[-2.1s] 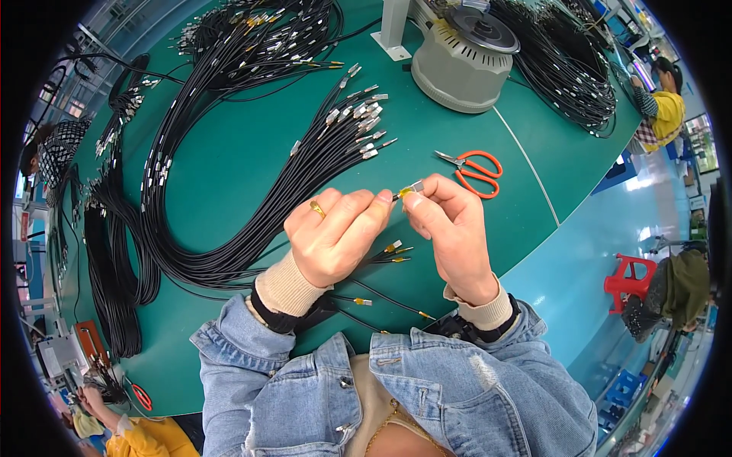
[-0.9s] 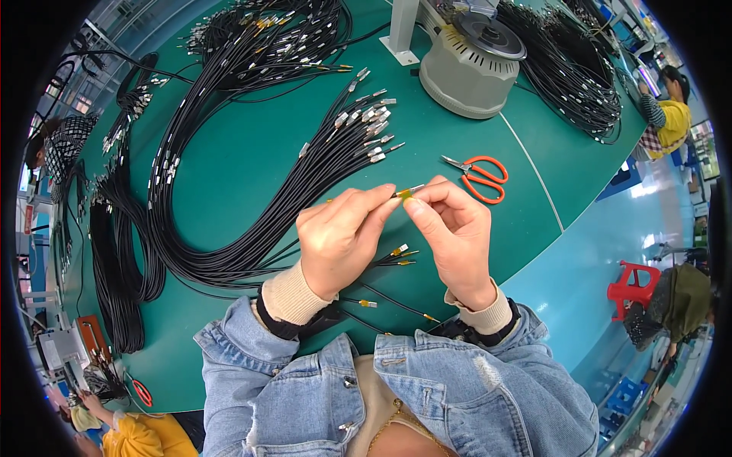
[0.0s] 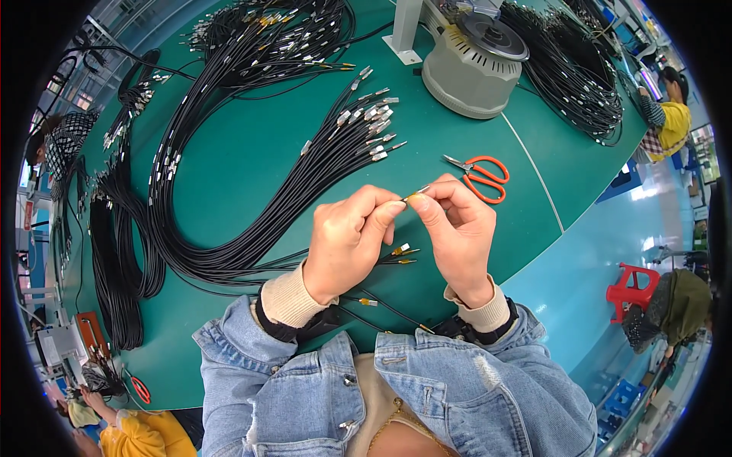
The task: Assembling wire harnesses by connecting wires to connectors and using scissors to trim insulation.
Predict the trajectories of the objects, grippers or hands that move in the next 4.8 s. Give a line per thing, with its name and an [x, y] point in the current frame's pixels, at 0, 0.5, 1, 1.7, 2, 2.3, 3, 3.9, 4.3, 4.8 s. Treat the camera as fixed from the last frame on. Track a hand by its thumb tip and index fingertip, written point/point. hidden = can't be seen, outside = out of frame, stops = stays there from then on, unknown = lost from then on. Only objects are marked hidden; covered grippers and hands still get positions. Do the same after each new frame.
black cable with metal connector: [407, 198] [406, 195] [414, 204] [425, 238] stops
black cable with metal connector: [375, 158] [375, 158] [375, 158] [380, 159] [387, 164] [389, 170] [395, 182] [401, 188] [402, 191] [397, 184]
piece of yellow tape: [409, 199] [408, 193] [418, 200] [427, 238] stops
piece of yellow tape: hidden hidden hidden hidden hidden [455, 39] [415, 196] [403, 197] [405, 196] [395, 192]
left hand: [398, 205]/[395, 206] [391, 188]/[402, 218] [410, 205]/[413, 220] [353, 176]/[347, 173] [364, 186]/[355, 181] [369, 186]/[364, 177] [382, 191]/[384, 178] [387, 199]/[387, 191] [386, 202]/[390, 187] [373, 197]/[391, 176]
right hand: [414, 200]/[415, 200] [423, 191]/[413, 186] [419, 201]/[408, 201] [450, 157]/[443, 154] [495, 65]/[482, 66] [464, 39]/[459, 44] [417, 193]/[418, 204] [405, 197]/[410, 209] [406, 197]/[409, 208] [416, 205]/[403, 200]

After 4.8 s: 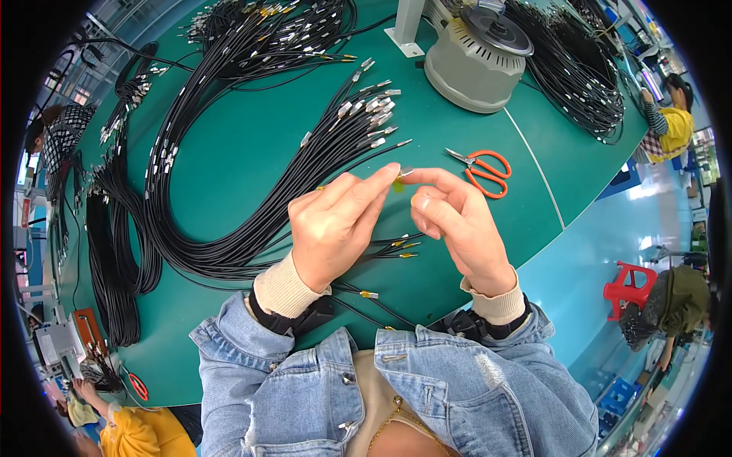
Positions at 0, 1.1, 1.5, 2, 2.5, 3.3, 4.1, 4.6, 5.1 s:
black cable with metal connector: [400, 176] [398, 181] [398, 184] [397, 190] [392, 190] [407, 233] stops
black cable with metal connector: [400, 144] [400, 144] [400, 144] [400, 144] [400, 144] [400, 144] [417, 159] [424, 163] [431, 173]
piece of yellow tape: [398, 185] [398, 182] [398, 185] [399, 191] [392, 189] [409, 230] [409, 230] [409, 230] hidden
piece of yellow tape: hidden hidden hidden hidden hidden hidden [452, 27] [518, 10] [495, 71]
left hand: [375, 190]/[394, 169] [381, 188]/[378, 191] [381, 189]/[382, 201] [384, 189]/[388, 214] [376, 182]/[382, 219] [377, 187]/[374, 177] [366, 178]/[359, 175] [378, 184]/[371, 173] [408, 184]/[409, 166]
right hand: [420, 198]/[406, 193] [402, 193]/[399, 192] [402, 194]/[401, 192] [401, 194]/[401, 188] [412, 181]/[402, 179] [431, 201]/[427, 201] [459, 24]/[453, 26] [503, 20]/[501, 14] [498, 83]/[486, 76]

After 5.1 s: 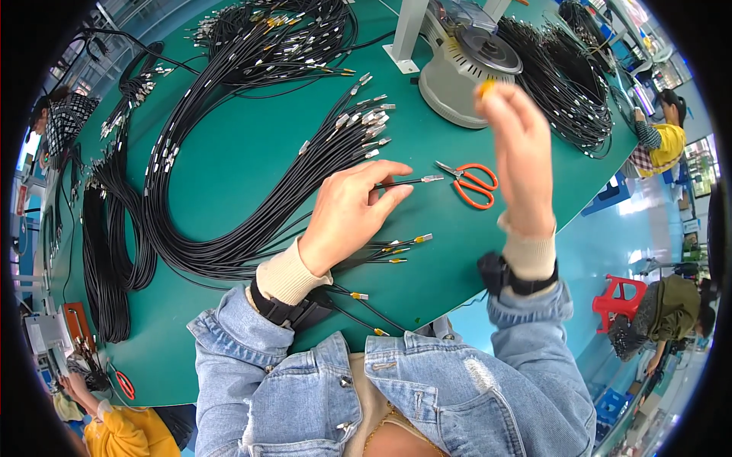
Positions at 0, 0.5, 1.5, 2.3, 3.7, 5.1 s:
orange-handled scissors: [469, 183] [469, 183] [469, 183] [469, 183] [431, 269] [428, 257]
black cable with metal connector: [422, 181] [434, 193] [440, 201] [439, 197] [387, 251] [388, 245]
piece of yellow tape: [485, 88] [439, 209] [433, 205] [431, 206] [389, 253] [389, 248]
left hand: [401, 192]/[402, 175] [418, 202]/[419, 192] [410, 211]/[421, 200] [407, 207]/[424, 196] [361, 248]/[361, 241] [363, 251]/[362, 240]
right hand: [487, 99]/[476, 92] [439, 214]/[433, 219] [437, 213]/[431, 224] [436, 211]/[423, 209] [427, 287]/[408, 241] [423, 277]/[404, 247]

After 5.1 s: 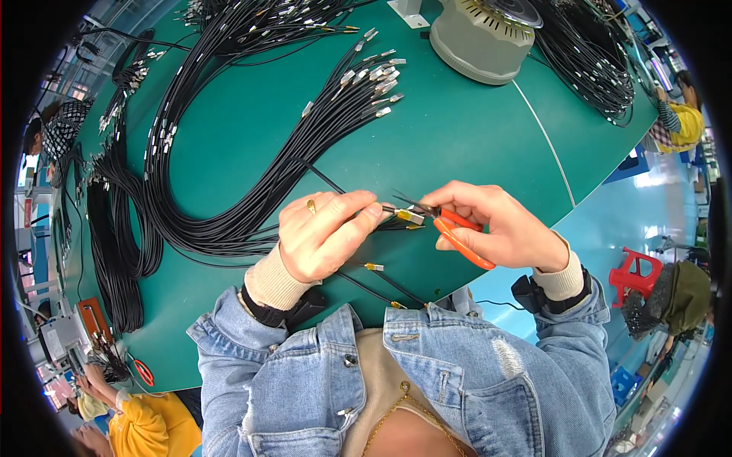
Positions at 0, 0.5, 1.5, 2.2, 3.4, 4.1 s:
orange-handled scissors: [448, 226] [451, 231] [495, 147] stops
black cable with metal connector: [403, 214] [399, 216] [419, 142] [417, 149] [413, 152] [425, 158]
piece of yellow tape: [404, 215] [405, 222] [420, 144] [418, 149] [416, 150] [431, 154]
left hand: [376, 220]/[373, 208] [376, 220]/[376, 210] [391, 151]/[406, 132] [404, 157]/[397, 157] [398, 147]/[408, 184] [422, 162]/[423, 176]
right hand: [442, 247]/[421, 214] [447, 248]/[424, 216] [420, 160]/[420, 148] [423, 157]/[421, 155] [421, 155]/[413, 149] [433, 156]/[423, 155]

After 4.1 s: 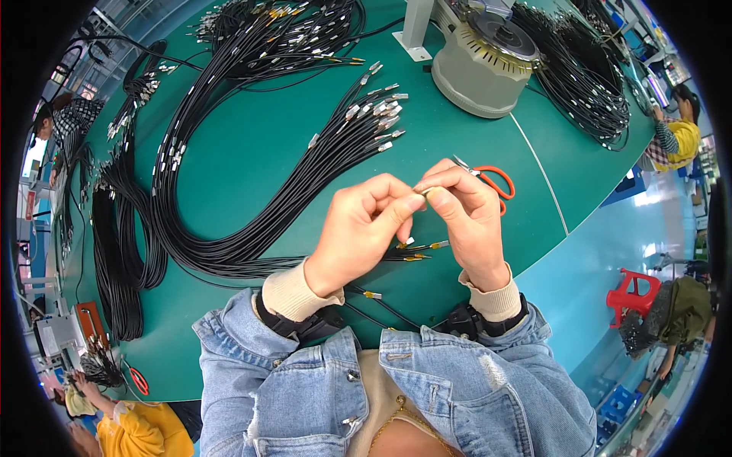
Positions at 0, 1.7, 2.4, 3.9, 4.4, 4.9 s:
black cable with metal connector: [423, 194] [445, 239] [445, 239] hidden hidden hidden
black cable with metal connector: [382, 147] [418, 215] [417, 214] [398, 170] stops
piece of yellow tape: [429, 191] [446, 239] [446, 239] hidden hidden hidden
piece of yellow tape: hidden hidden [530, 40] [404, 179] stops
left hand: [421, 199]/[421, 212] [403, 224]/[401, 213] [402, 223]/[399, 216] [388, 184]/[387, 175] stops
right hand: [430, 193]/[422, 192] [539, 34]/[533, 35] [531, 34]/[531, 39] [410, 186]/[412, 180] [409, 181]/[413, 177] [408, 180]/[411, 177]

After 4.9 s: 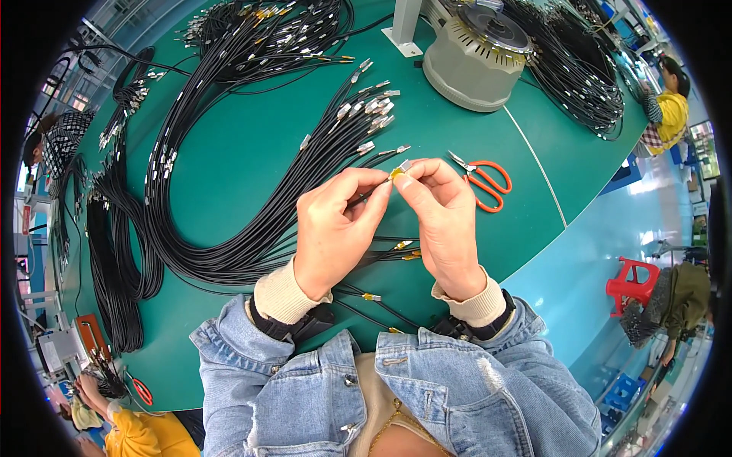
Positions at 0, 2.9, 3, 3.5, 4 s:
piece of yellow tape: [397, 174] [398, 179] [398, 179] [393, 182] [400, 192]
right hand: [402, 180]/[406, 176] [406, 188]/[407, 184] [407, 187]/[407, 183] [406, 191]/[401, 183] [492, 181]/[488, 163]

